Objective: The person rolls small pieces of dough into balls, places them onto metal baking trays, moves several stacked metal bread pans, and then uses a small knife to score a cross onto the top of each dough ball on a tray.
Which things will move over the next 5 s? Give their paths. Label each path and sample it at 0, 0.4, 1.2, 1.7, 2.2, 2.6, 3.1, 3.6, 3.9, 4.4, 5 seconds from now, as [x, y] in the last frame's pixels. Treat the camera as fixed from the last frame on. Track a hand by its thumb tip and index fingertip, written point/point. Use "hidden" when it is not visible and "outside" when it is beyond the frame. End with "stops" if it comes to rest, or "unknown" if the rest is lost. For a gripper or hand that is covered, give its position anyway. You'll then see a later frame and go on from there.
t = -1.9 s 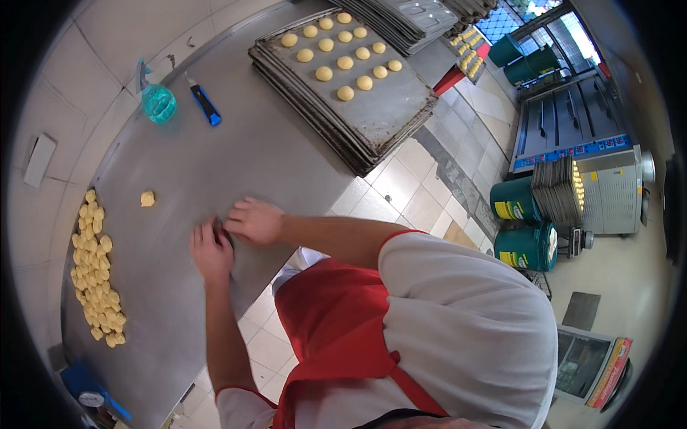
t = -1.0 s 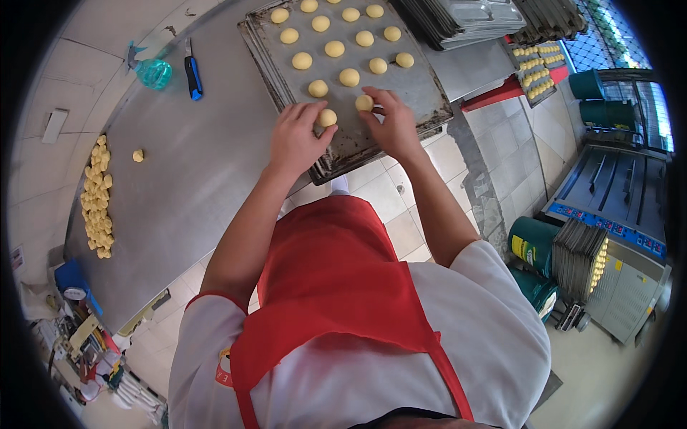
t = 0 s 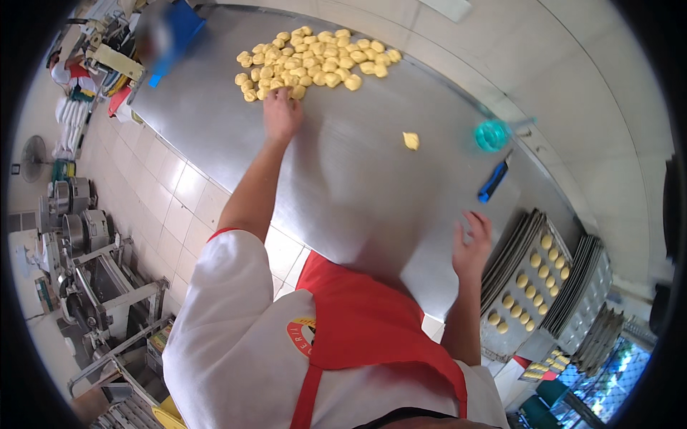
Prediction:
yellow dough ball: [283, 94] [291, 122] hidden hidden hidden hidden hidden [360, 212] [463, 273] [508, 327] [511, 334]
yellow dough ball: [411, 140] [427, 183] hidden hidden hidden hidden hidden hidden [491, 326] [512, 331] [522, 341]
left hand: [298, 98]/[293, 93] [296, 131]/[291, 119] [359, 214]/[368, 202] [369, 212]/[374, 197] [378, 213]/[385, 201] [370, 211]/[377, 200] [379, 215]/[387, 209] [359, 212]/[369, 196] [454, 277]/[465, 262] [500, 330]/[515, 323] [368, 176]/[367, 162]
right hand: [458, 223]/[466, 211] [425, 193]/[427, 181] [388, 254]/[391, 248] [386, 243]/[390, 233] [394, 249]/[400, 241] [399, 252]/[407, 245] [388, 245]/[394, 239] [406, 255]/[413, 248] [480, 327]/[493, 321] [509, 335]/[517, 329] [526, 328]/[535, 324]

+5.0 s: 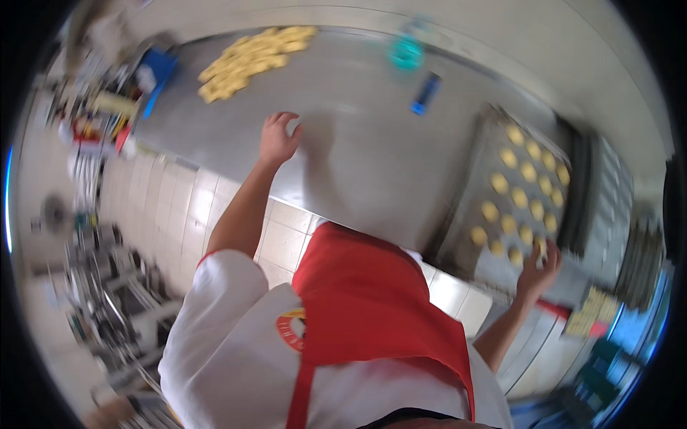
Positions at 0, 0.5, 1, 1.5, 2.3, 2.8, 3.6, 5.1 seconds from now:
yellow dough ball: hidden [220, 100] [295, 153] hidden hidden hidden hidden [469, 250]
yellow dough ball: hidden hidden [358, 163] hidden hidden hidden hidden [490, 262]
left hand: [299, 122]/[296, 112] [220, 103]/[217, 97] [291, 163]/[298, 147] [300, 136]/[304, 132] [333, 157]/[344, 144] [347, 149]/[357, 134] [348, 154]/[355, 144] [468, 259]/[480, 243]
right hand: [538, 242]/[548, 233] [377, 141]/[376, 124] [355, 156]/[354, 157] [370, 162]/[371, 158] [348, 182]/[350, 172] [356, 180]/[361, 172] [385, 186]/[390, 182] [483, 264]/[492, 254]

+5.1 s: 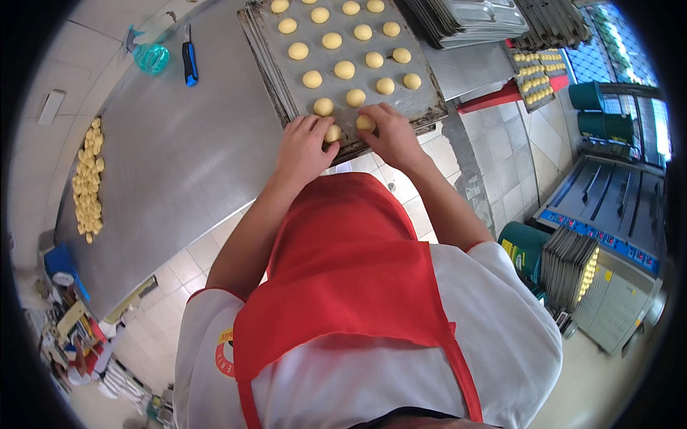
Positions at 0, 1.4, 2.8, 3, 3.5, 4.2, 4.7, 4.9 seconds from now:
left hand: [338, 141]/[331, 118] [308, 55]/[302, 43] [368, 57]/[363, 34] [324, 72]/[313, 51] [327, 98]/[319, 75] [393, 96]/[393, 77] [341, 136]/[334, 115] [342, 135]/[331, 119]
right hand: [359, 131]/[358, 115] [332, 51]/[322, 37] [397, 59]/[392, 42] [365, 71]/[356, 51] [357, 92]/[348, 77] [414, 88]/[405, 71] [374, 136]/[362, 118] [366, 130]/[355, 116]

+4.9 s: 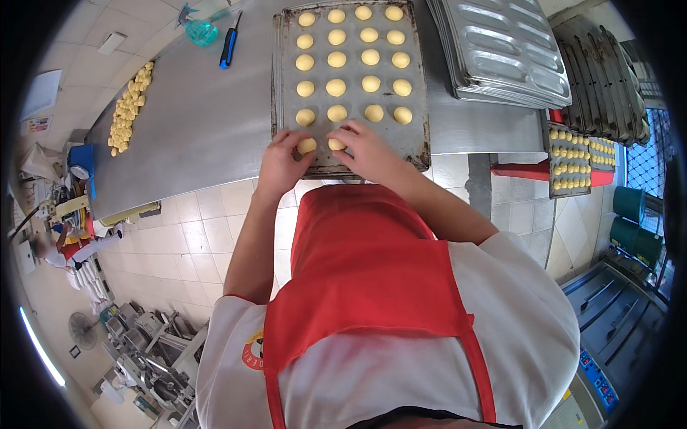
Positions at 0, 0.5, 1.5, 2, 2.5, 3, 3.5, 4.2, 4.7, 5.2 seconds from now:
yellow dough ball: hidden hidden [171, 138] hidden hidden hidden hidden hidden [181, 148] [282, 125]
yellow dough ball: hidden hidden [158, 134] hidden hidden hidden hidden hidden hidden [386, 138]
left hand: [313, 154]/[309, 137] [292, 150]/[286, 127] [151, 144]/[147, 143] [182, 162]/[180, 156] [180, 161]/[178, 149] [181, 153]/[182, 144] [179, 148]/[180, 140] [178, 146]/[179, 141] [178, 142]/[176, 133] [269, 138]/[268, 116]
right hand: [336, 157]/[329, 141] [334, 131]/[332, 113] [172, 150]/[175, 134] [220, 174]/[218, 164] [204, 159]/[204, 151] [209, 156]/[207, 150] [205, 154]/[203, 147] [215, 146]/[214, 140] [211, 146]/[210, 139] [370, 149]/[368, 135]

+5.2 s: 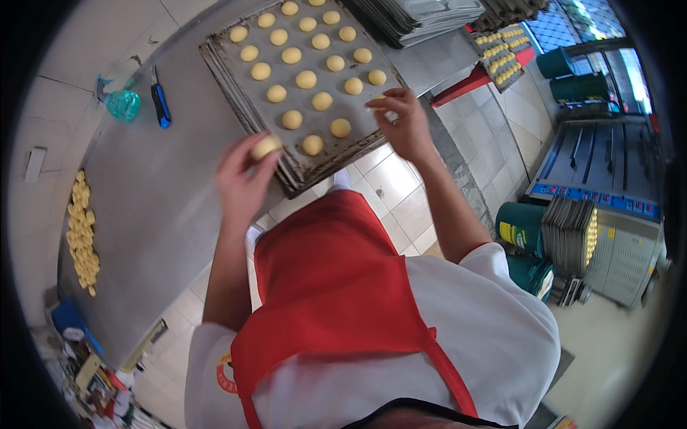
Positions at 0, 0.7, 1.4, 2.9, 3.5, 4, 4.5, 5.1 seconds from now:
blue-handled knife: [160, 102] [160, 102] [160, 102] [332, 130] [371, 120] [386, 118] [358, 103] [361, 103]
yellow dough ball: [265, 147] [359, 124] stops
left hand: [270, 157]/[259, 135] [350, 97]/[343, 76] [201, 101]/[188, 96] [307, 164]/[279, 125] [330, 154]/[319, 117] [370, 133]/[365, 93] [379, 106]/[368, 61] [346, 113]/[328, 65]
right hand: [372, 118]/[364, 106] [373, 86]/[363, 72] [391, 71]/[388, 62] [362, 140]/[321, 143] [399, 122]/[359, 124] [440, 111]/[406, 110] [425, 90]/[395, 85] [409, 92]/[370, 89]

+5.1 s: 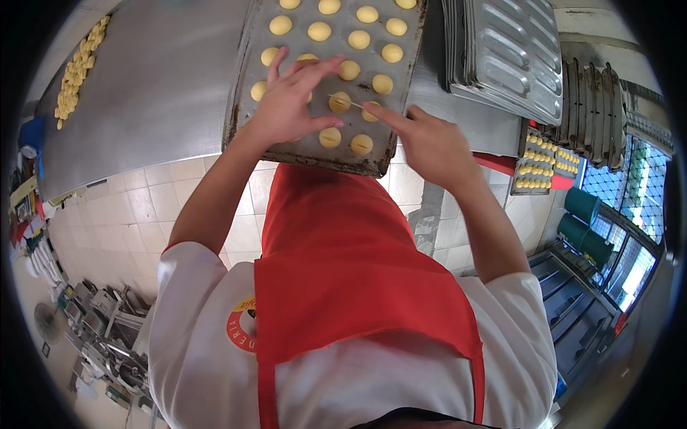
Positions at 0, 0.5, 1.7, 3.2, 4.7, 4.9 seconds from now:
blue-handled knife: [370, 109] [300, 98] [366, 81] [339, 47] [398, 34] [408, 38]
left hand: [333, 116]/[345, 61] [279, 107]/[273, 44] [342, 89]/[364, 40] [333, 51]/outside [353, 19]/outside [362, 30]/outside
right hand: [407, 140]/[370, 111] [332, 112]/[289, 89] [410, 95]/[377, 73] [394, 63]/[356, 31] [431, 39]/[396, 17] [446, 41]/[413, 21]

